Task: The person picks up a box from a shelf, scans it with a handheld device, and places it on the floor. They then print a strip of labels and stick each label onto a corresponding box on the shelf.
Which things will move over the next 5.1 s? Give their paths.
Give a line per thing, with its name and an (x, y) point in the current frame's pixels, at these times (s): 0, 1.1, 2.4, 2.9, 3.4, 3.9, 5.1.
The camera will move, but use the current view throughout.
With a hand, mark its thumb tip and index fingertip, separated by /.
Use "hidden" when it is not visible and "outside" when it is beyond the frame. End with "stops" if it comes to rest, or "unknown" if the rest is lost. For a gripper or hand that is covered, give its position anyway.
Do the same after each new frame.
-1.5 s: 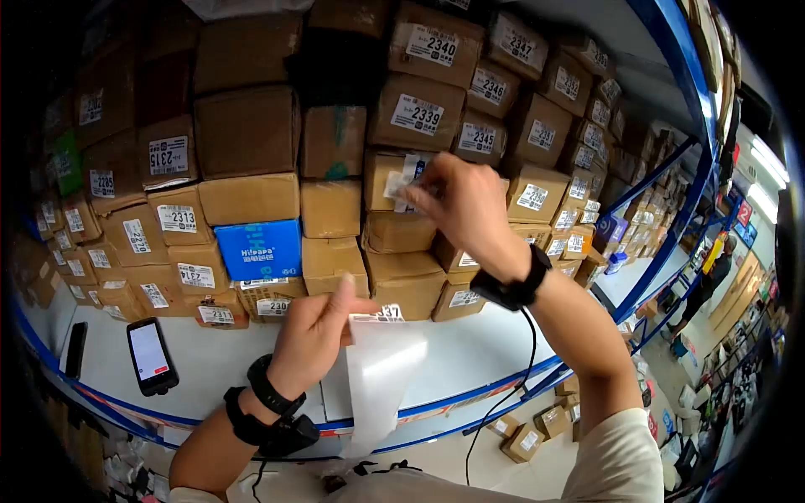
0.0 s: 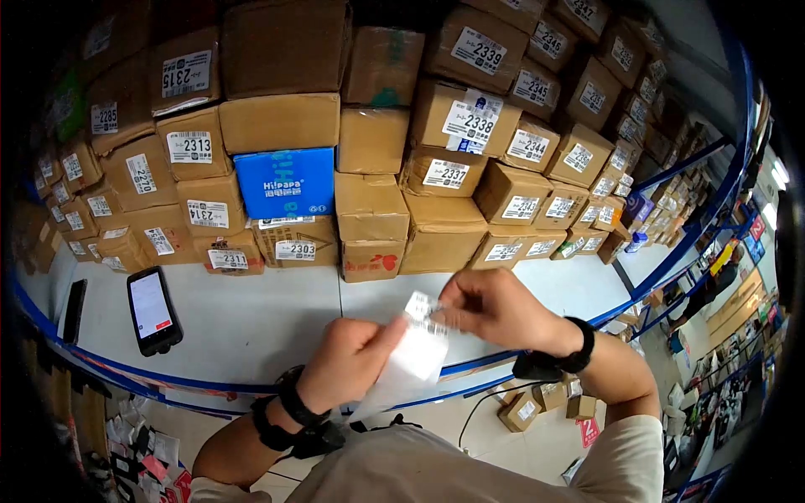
white label backing strip: (405, 365) (382, 230) (327, 183) (321, 231) (331, 220) (344, 289) (311, 367)
white label 2336: (428, 314) (437, 255) stops
white label 2334: hidden hidden (384, 4) outside stops
white label 2333: hidden hidden hidden (357, 63) (385, 33) outside outside
white label 2332: hidden hidden hidden hidden hidden (383, 154) (384, 64)
left hand: (401, 331)/(389, 348) outside/(383, 81) outside/(336, 37) (346, 48)/(359, 65) (353, 39)/(333, 92) (362, 121)/(377, 124) (343, 252)/(330, 284)
right hand: (439, 311)/(448, 304) outside outside outside (405, 19)/(423, 26) (434, 8)/outside (367, 235)/(389, 223)

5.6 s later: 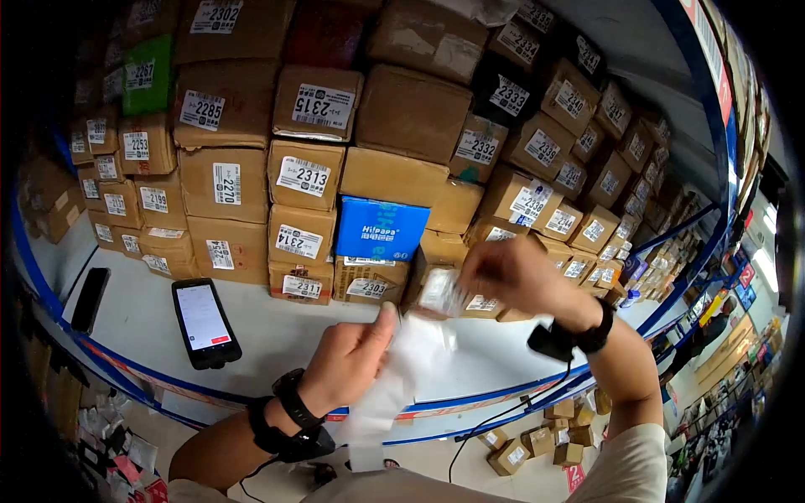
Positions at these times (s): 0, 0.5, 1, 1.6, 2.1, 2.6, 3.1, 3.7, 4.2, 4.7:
white label backing strip: (392, 384) (387, 442) (429, 402) (409, 418) (380, 431) (397, 455) (448, 394) (199, 341) (190, 320) (216, 321)
white label 2331: (440, 289) (453, 203) stops
white label 2330: hidden (416, 402) (442, 360) (454, 278) stops
white label 2329: hidden hidden hidden (419, 395) (403, 406) (436, 305) stops
white label 2328: hidden hidden hidden hidden hidden (396, 426) (464, 333) outside outside outside
white label 2327: hidden hidden hidden hidden hidden hidden hidden (240, 253) (245, 243) (275, 251)
left hand: (393, 315)/(391, 357) (407, 395)/(411, 387) (419, 381)/(407, 396) (416, 392)/(412, 387) (393, 395)/(361, 413) (390, 428)/(384, 409) (457, 341)/(438, 340) (228, 127)/(240, 237) (258, 177)/(241, 227) (289, 191)/(265, 231)
right hand: (467, 276)/(468, 272) (485, 214)/(484, 198) (466, 349)/(469, 345) (456, 364)/(465, 353) (427, 392)/(429, 385) (450, 303)/(469, 299) (493, 355)/(496, 332) outside outside outside

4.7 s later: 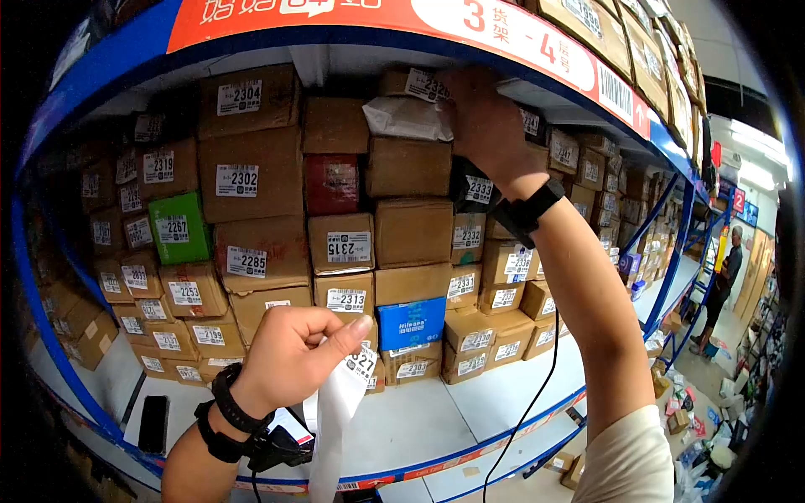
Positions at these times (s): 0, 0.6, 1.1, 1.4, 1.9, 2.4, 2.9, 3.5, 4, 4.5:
white label backing strip: (333, 415) (365, 372) (388, 331) (362, 372) (376, 369) (377, 383) (392, 389) (395, 425) (388, 435) (395, 448)
white label 2327: (360, 362) (368, 286) (394, 192) (391, 120) (415, 121) stops
white label 2326: hidden hidden hidden (376, 275) (391, 258) (403, 167) stops
white label 2325: hidden hidden hidden hidden hidden (377, 292) (400, 293) (413, 232) stops
white label 2324: hidden hidden hidden hidden hidden hidden hidden (400, 364) (415, 284) (416, 283)
white label 2323: hidden hidden hidden hidden hidden hidden hidden hidden (396, 376) (421, 394)
left hand: (364, 325)/(347, 351) (362, 285)/(363, 266) (366, 213)/(362, 263) (363, 253)/(369, 258) (386, 248)/(377, 260) (373, 289)/(370, 272) (380, 310)/(371, 339) (394, 358)/(392, 363) (391, 379)/(392, 361) (396, 395)/(390, 406)
right hand: (442, 97)/(438, 71) (437, 157)/(439, 134) (417, 187)/(421, 184) (403, 113)/(430, 106) (408, 227)/(407, 215) (417, 162)/(437, 155) (411, 287)/(421, 277) (416, 363)/(423, 350) (430, 292)/(450, 283) (430, 386)/(436, 376)

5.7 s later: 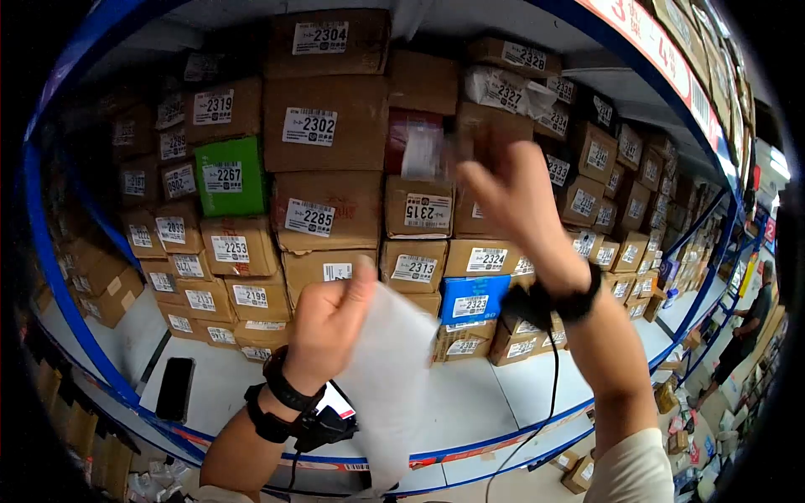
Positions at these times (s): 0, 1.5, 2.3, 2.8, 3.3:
white label backing strip: (390, 377) (348, 377) outside outside outside
black handheld scanner: (333, 405) (333, 405) (333, 405) (318, 398) outside
white label 2322: (424, 152) (404, 83) hidden hidden hidden
left hand: (370, 272)/(383, 321) (328, 333)/(317, 282) (255, 502)/(253, 490) outside outside
right hand: (449, 162)/(462, 155) (465, 141)/(457, 134) (441, 203)/(426, 182) (321, 434)/(354, 401) outside

